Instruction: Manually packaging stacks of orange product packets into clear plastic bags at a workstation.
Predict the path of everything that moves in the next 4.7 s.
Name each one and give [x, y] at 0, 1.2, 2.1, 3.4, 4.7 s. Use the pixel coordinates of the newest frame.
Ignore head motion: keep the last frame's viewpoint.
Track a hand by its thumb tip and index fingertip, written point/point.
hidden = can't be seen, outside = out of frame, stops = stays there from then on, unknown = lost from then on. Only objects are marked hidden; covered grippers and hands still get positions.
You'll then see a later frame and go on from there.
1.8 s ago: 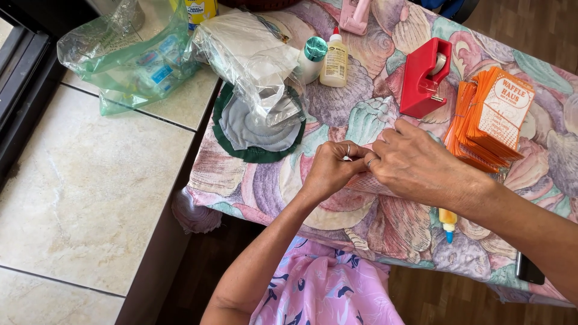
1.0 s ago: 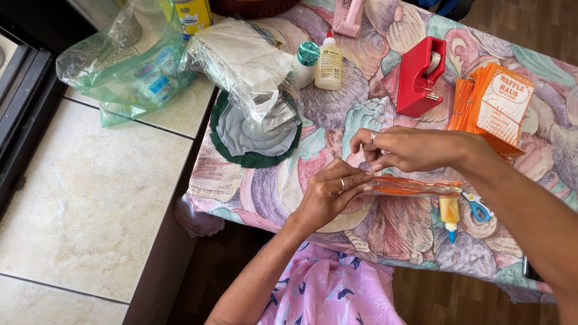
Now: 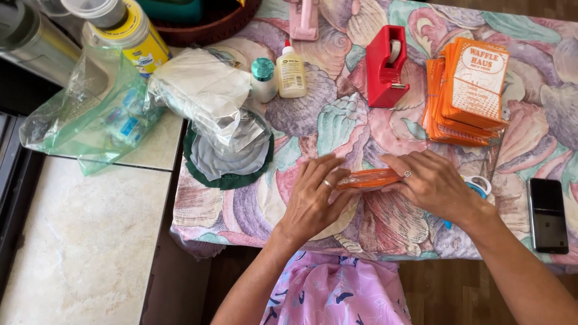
orange packets in a clear plastic bag: [368, 180] [393, 179] [392, 179] [379, 186] [363, 188]
left hand: [359, 189]/[348, 173] [359, 180]/[367, 178] [358, 179]/[367, 165] [366, 184]/[360, 178] [363, 180]/[367, 153]
right hand: [394, 184]/[384, 156] [405, 81]/[405, 84] [428, 117]/[422, 117] [372, 171]/[368, 171] [365, 192]/[375, 156]

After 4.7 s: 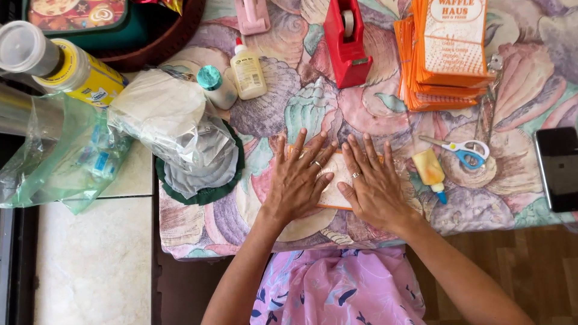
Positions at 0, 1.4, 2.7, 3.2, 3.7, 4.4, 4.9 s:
orange packets in a clear plastic bag: [336, 181] [400, 174] [395, 174] [381, 166] [383, 166] [383, 173] [382, 167]
left hand: [333, 173]/[335, 142] [387, 188]/[379, 145] [377, 162]/[377, 157] [378, 168]/[374, 158] [375, 162]/[365, 162] [369, 163]/[362, 165] [370, 160]/[365, 148]
right hand: [339, 184]/[343, 144] [419, 193]/[434, 166] [379, 176]/[384, 148] [395, 147]/[401, 159] [403, 148]/[393, 159] [392, 161]/[392, 156] [388, 152]/[401, 159]

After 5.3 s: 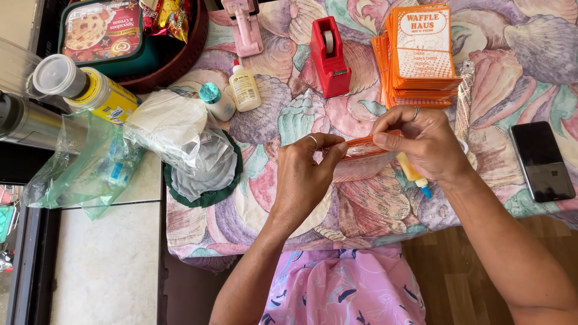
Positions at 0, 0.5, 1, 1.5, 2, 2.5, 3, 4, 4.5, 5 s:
orange packets in a clear plastic bag: [363, 154] [363, 152] [367, 152] [376, 149] [380, 146] [380, 148] [389, 163] [387, 157] [384, 154] [384, 145]
left hand: [344, 145]/[344, 144] [342, 145]/[345, 147] [364, 151]/[363, 144] [366, 145]/[361, 149] [387, 142]/[380, 138] [378, 147]/[377, 139] [387, 163]/[391, 155] [388, 157]/[390, 151] [382, 151]/[388, 142] [380, 137]/[385, 128]
right hand: [375, 141]/[378, 135] [384, 145]/[385, 134] [406, 136]/[388, 142] [389, 150]/[393, 134] [388, 142]/[393, 137] [416, 100]/[398, 105] [355, 69]/[356, 70] [341, 90]/[344, 92] [401, 80]/[411, 95] [414, 150]/[413, 152]

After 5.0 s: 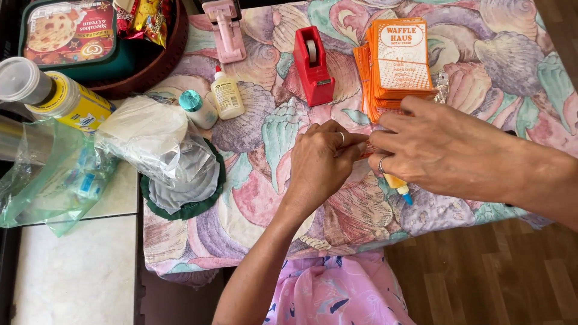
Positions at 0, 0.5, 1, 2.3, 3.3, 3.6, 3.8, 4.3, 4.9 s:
orange packets in a clear plastic bag: [367, 153] [358, 153] [357, 157] [367, 166] [353, 159] [361, 160] [361, 158] stops
left hand: [363, 145]/[367, 136] [353, 147]/[362, 141] [354, 157]/[354, 163] [367, 162]/[370, 157] [342, 164]/[347, 159] [339, 162]/[343, 159] [336, 160]/[343, 157] [336, 156]/[344, 151] [339, 153]/[343, 151]
right hand: [395, 157]/[394, 159] [378, 143]/[387, 152] [384, 151]/[383, 152] [374, 155]/[366, 152] [362, 158]/[361, 155] [339, 72]/[341, 74] [319, 68]/[326, 78] [326, 88]/[330, 91] [347, 85]/[347, 87]

